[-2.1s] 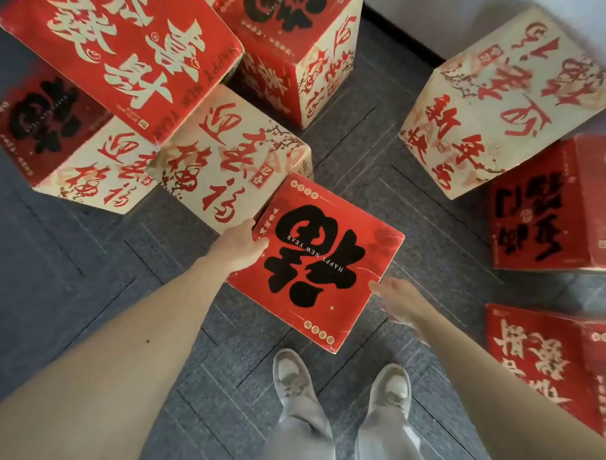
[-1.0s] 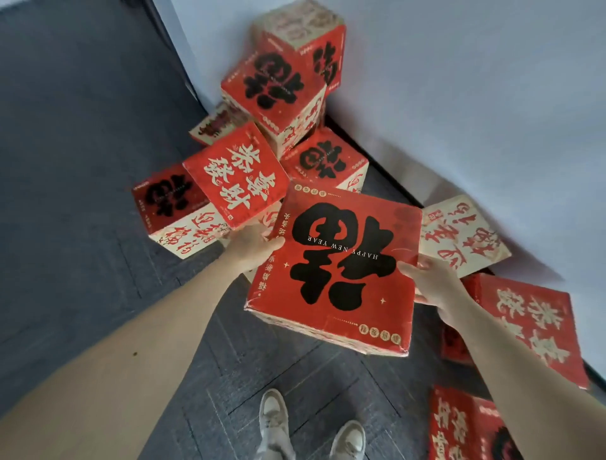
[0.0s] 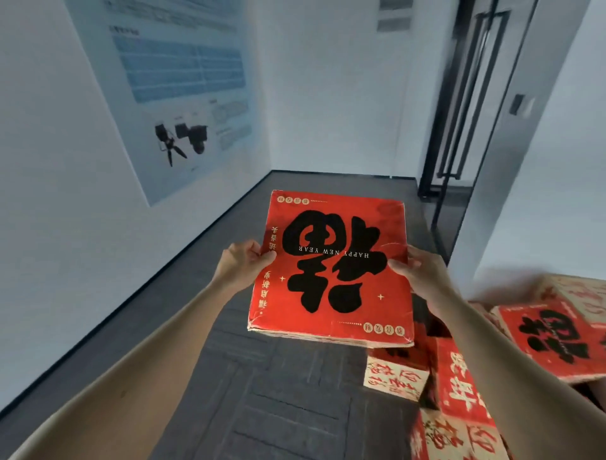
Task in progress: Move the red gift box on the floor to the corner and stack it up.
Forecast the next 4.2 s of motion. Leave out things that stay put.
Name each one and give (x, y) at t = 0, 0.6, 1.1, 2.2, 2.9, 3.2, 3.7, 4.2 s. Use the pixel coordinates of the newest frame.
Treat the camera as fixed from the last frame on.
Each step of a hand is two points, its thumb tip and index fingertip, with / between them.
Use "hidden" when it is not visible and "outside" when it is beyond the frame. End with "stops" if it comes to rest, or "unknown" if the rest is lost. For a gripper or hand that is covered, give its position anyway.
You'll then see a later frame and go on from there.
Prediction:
red gift box with black 福 character: (333, 266) (191, 234) (206, 184) (232, 139) (255, 125) (262, 120) (275, 117) (279, 116)
left hand: (277, 250)/(264, 260) (131, 236)/(123, 246) (165, 183)/(159, 190) (212, 135)/(208, 139) (240, 120)/(238, 124) (250, 114)/(248, 117) (265, 112)/(263, 114) (270, 114)/(269, 114)
right hand: (387, 256)/(387, 250) (236, 221)/(238, 209) (237, 176)/(240, 168) (249, 134)/(251, 133) (268, 120)/(269, 119) (274, 117)/(276, 117) (285, 116)/(287, 114) (287, 115)/(288, 114)

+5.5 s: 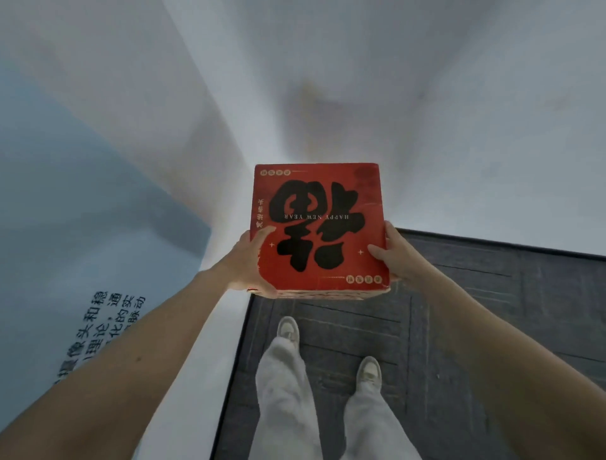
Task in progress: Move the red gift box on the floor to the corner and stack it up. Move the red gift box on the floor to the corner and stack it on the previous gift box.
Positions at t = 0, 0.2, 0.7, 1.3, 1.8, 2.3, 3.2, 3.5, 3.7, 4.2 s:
red gift box with black 福 character: (319, 230) (306, 221) (301, 231) (290, 228) (284, 223) (284, 222) (307, 222) hidden hidden hidden
left hand: (282, 293)/(275, 228) (274, 276)/(273, 220) (278, 266)/(279, 230) (269, 260)/(268, 226) (259, 247)/(267, 227) (265, 252)/(271, 231) (425, 174)/(423, 182) outside unknown
right hand: (365, 242)/(370, 222) (346, 240)/(351, 223) (326, 244)/(329, 233) (316, 238)/(314, 229) (309, 236)/(308, 225) (309, 235)/(311, 227) (487, 214)/(478, 218) outside unknown

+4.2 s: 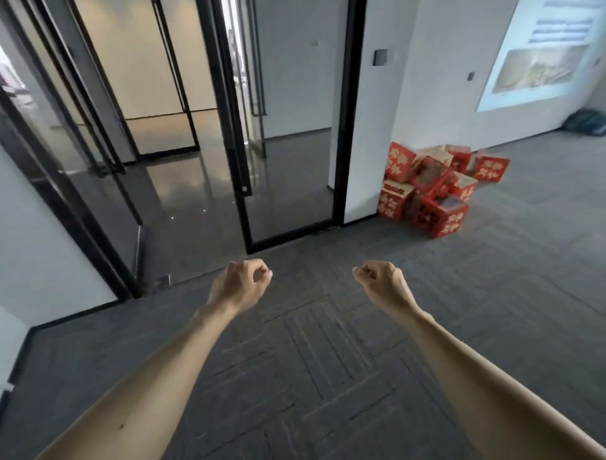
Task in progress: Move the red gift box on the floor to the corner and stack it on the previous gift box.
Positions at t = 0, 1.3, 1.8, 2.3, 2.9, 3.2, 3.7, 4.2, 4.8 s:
red gift box with black 福 character: (399, 162) (399, 162) (399, 162) (399, 162) (399, 162) (399, 162) (401, 164) (408, 152) (452, 114)
left hand: (272, 271)/(269, 279) (446, 131)/(444, 134) (460, 117)/(457, 119) (450, 113)/(449, 114) (418, 125)/(416, 127) (412, 135)/(404, 142) (406, 147)/(394, 151) (411, 134)/(401, 137) (448, 100)/(443, 100)
right hand: (356, 269)/(364, 288) (481, 139)/(481, 145) (487, 124)/(484, 130) (476, 115)/(476, 119) (442, 125)/(443, 128) (428, 136)/(427, 139) (420, 150)/(422, 152) (425, 138)/(428, 141) (466, 104)/(471, 109)

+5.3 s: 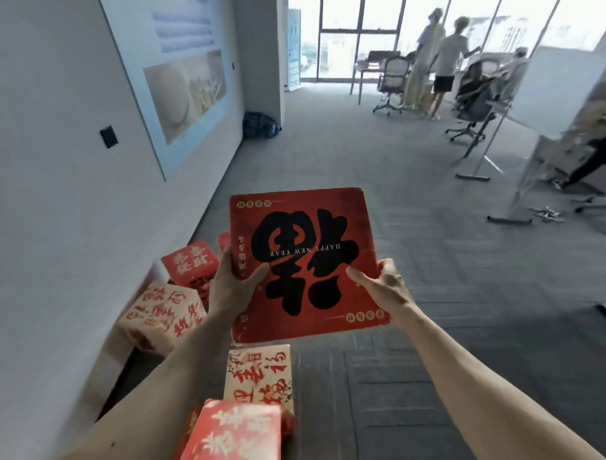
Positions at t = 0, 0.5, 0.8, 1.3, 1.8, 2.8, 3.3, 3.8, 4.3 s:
red gift box with black 福 character: (306, 263) outside outside hidden hidden hidden hidden hidden hidden
left hand: (268, 263)/(243, 247) outside/(588, 266) outside unknown
right hand: (348, 266)/(370, 267) outside unknown

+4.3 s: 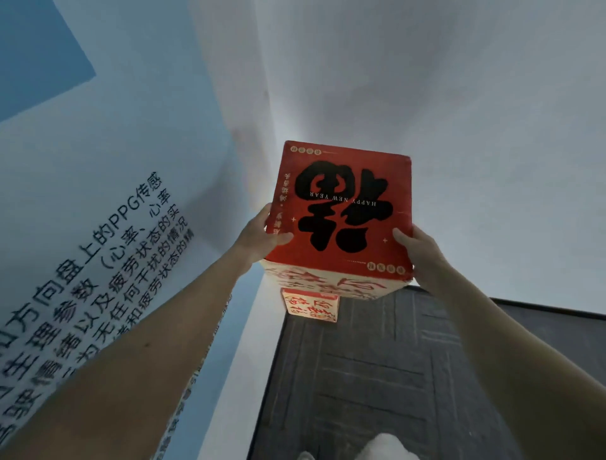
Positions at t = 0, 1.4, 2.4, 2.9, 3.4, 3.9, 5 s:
red gift box with black 福 character: (341, 216) (314, 229) (312, 227) (329, 201) hidden hidden hidden
left hand: (294, 233)/(283, 208) (295, 255)/(287, 239) (305, 252)/(303, 241) (388, 201)/(387, 204) outside unknown
right hand: (393, 232)/(388, 228) (338, 247)/(340, 241) (341, 241)/(346, 241) (421, 216)/(417, 220) outside unknown

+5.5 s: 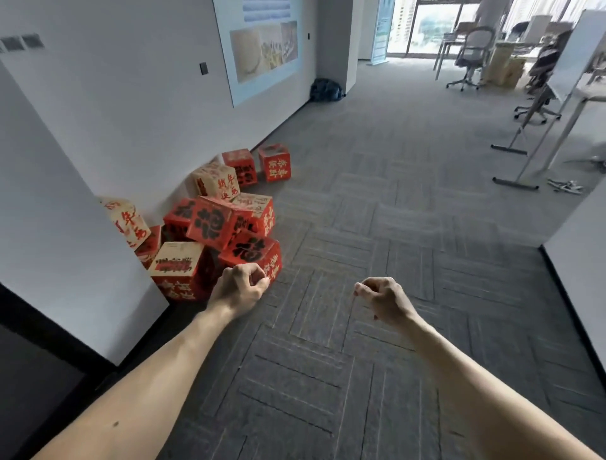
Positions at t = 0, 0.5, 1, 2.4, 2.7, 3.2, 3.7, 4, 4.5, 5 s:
red gift box with black 福 character: (254, 258) (254, 258) (254, 258) (253, 262) (252, 259) (235, 246) (183, 224) (132, 241) (9, 400) hidden
left hand: (268, 279)/(264, 286) (280, 199)/(279, 204) (253, 183)/(254, 185) (240, 254)/(232, 262) (239, 251)/(233, 258) (223, 231)/(215, 240) (188, 203)/(175, 215) (159, 221)/(136, 235) (117, 356)/(50, 434) unknown
right hand: (357, 285)/(355, 298) (334, 200)/(334, 207) (289, 172)/(292, 177) (260, 235)/(261, 235) (259, 234)/(258, 236) (248, 217)/(243, 219) (201, 190)/(191, 191) (156, 194)/(136, 192) (46, 277)/outside unknown

